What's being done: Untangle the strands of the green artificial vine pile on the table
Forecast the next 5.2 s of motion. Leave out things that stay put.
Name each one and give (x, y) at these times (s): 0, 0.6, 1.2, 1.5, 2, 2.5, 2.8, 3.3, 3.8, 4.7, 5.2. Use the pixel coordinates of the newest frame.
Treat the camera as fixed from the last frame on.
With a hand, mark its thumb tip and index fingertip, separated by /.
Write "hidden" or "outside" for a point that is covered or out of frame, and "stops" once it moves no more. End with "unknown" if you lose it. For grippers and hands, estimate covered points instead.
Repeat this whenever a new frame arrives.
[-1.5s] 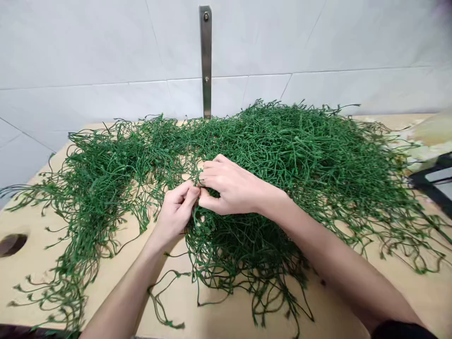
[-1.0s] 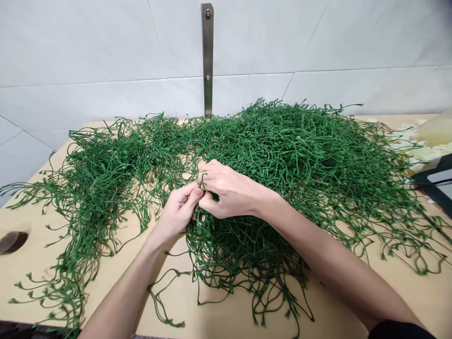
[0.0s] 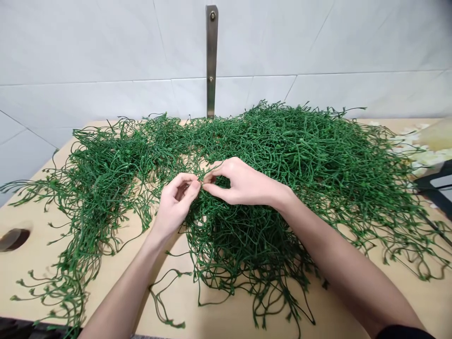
green artificial vine sprig: (201, 180) (212, 189) (210, 188) (210, 189) (206, 187) (209, 201) (204, 200) (201, 191) (199, 193) (199, 182) (199, 176)
left hand: (204, 182)/(199, 185) (209, 191)/(206, 190) (207, 190)/(203, 193) (205, 190)/(203, 194) (202, 185)/(201, 189) (219, 218)/(201, 201) (211, 205)/(201, 203) (207, 186)/(198, 196) (203, 185)/(195, 194) (199, 180)/(197, 182) (201, 181)/(195, 180)
right hand: (206, 186)/(207, 195) (212, 193)/(213, 192) (213, 193)/(226, 198) (212, 193)/(230, 197) (210, 198)/(226, 201) (211, 195)/(217, 207) (212, 198)/(216, 208) (207, 197)/(218, 204) (207, 196)/(214, 205) (206, 188)/(206, 193) (204, 179)/(202, 182)

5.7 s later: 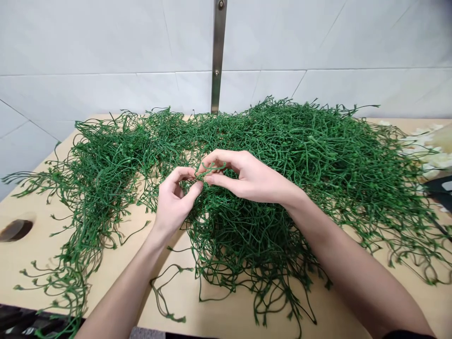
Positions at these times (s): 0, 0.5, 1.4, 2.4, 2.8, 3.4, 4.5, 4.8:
green artificial vine sprig: (202, 174) (199, 177) (206, 176) (207, 177) (210, 178) (205, 171) (212, 180) (208, 179)
left hand: (204, 183)/(199, 177) (205, 184)/(194, 178) (205, 185)/(199, 177) (209, 187)/(204, 180) (209, 187)/(204, 179) (203, 181)/(199, 176) (217, 185)/(208, 182) (211, 186)/(203, 178)
right hand: (205, 180)/(201, 177) (210, 177)/(205, 178) (212, 186)/(207, 176) (211, 192)/(210, 178) (216, 183)/(208, 177) (223, 175)/(211, 175) (216, 188)/(226, 193) (215, 189)/(217, 191)

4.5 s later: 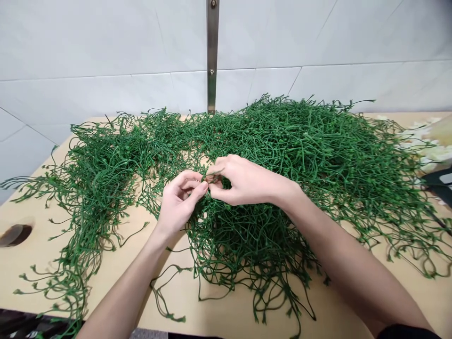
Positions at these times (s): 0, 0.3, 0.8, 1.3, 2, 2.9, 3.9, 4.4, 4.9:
green artificial vine sprig: (207, 179) (203, 178) (208, 191) (215, 198) (207, 193) (199, 182) (201, 173) stops
left hand: (213, 185)/(204, 181) (206, 185)/(198, 177) (198, 193)/(210, 195) (211, 200)/(217, 206) (208, 188)/(204, 186) (199, 179)/(193, 168) (205, 183)/(192, 174) (207, 189)/(196, 173) (208, 192)/(195, 171)
right hand: (211, 187)/(222, 192) (210, 189)/(213, 190) (209, 180)/(207, 191) (220, 197)/(232, 204) (211, 189)/(218, 199) (205, 184)/(209, 192) (209, 184)/(207, 189) (206, 184)/(212, 190) (209, 180)/(212, 189)

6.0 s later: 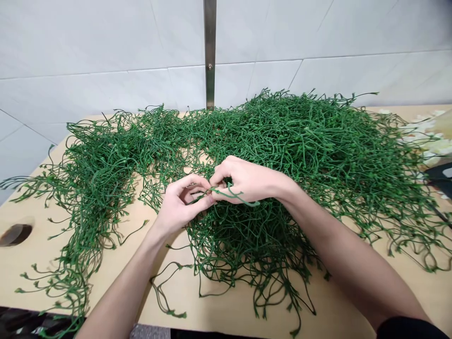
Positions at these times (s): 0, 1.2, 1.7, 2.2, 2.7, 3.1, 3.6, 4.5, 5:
green artificial vine sprig: (213, 191) (202, 175) (195, 177) (198, 178) (199, 178) (183, 172) (219, 118) (221, 113) (18, 130)
left hand: (218, 198)/(211, 191) (205, 178)/(197, 178) (196, 173)/(188, 172) (198, 175)/(192, 178) (202, 178)/(196, 180) (187, 169)/(180, 171) (183, 171)/(166, 148) (190, 177)/(184, 164) (180, 168)/(177, 164)
right hand: (212, 197)/(232, 198) (212, 179)/(211, 189) (199, 180)/(204, 182) (202, 180)/(208, 189) (209, 185)/(216, 195) (208, 173)/(195, 165) (266, 73)/(250, 91) (267, 81)/(254, 83) (219, 133)/(208, 97)

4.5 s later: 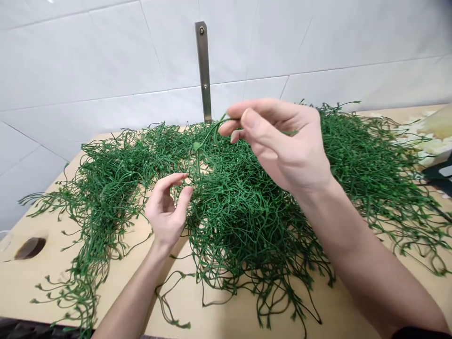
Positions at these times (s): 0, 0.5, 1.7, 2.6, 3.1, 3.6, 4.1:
green artificial vine sprig: (208, 138) (67, 161) hidden hidden hidden hidden hidden
tangled bunch of green vine strands: hidden (188, 195) (206, 199) (203, 192) (197, 203) (198, 202) (198, 192)
left hand: (190, 188)/(184, 177) (180, 180)/(179, 176) (211, 190)/(205, 196) (212, 190)/(208, 203) (198, 180)/(199, 192) (200, 185)/(200, 204) (204, 187)/(202, 207)
right hand: (239, 116)/(231, 117) (209, 152)/(200, 124) (210, 191)/(220, 199) (209, 188)/(220, 200) (215, 179)/(207, 188) (199, 195)/(208, 199) (200, 181)/(201, 188)

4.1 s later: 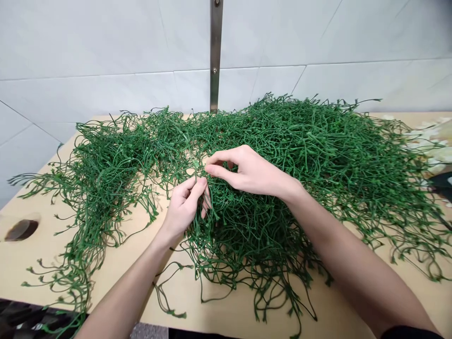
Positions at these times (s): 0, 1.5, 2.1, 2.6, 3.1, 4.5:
tangled bunch of green vine strands: (203, 184) (207, 184) (210, 185) (198, 190) (202, 192) (214, 186)
left hand: (209, 179)/(206, 200) (209, 185)/(207, 200) (216, 184)/(207, 204) (201, 170)/(204, 179) (206, 179)/(202, 177) (215, 188)/(208, 189)
right hand: (206, 172)/(206, 179) (214, 192)/(215, 198) (215, 189)/(224, 199) (225, 157)/(220, 164) (214, 177)/(215, 184) (215, 189)/(222, 199)

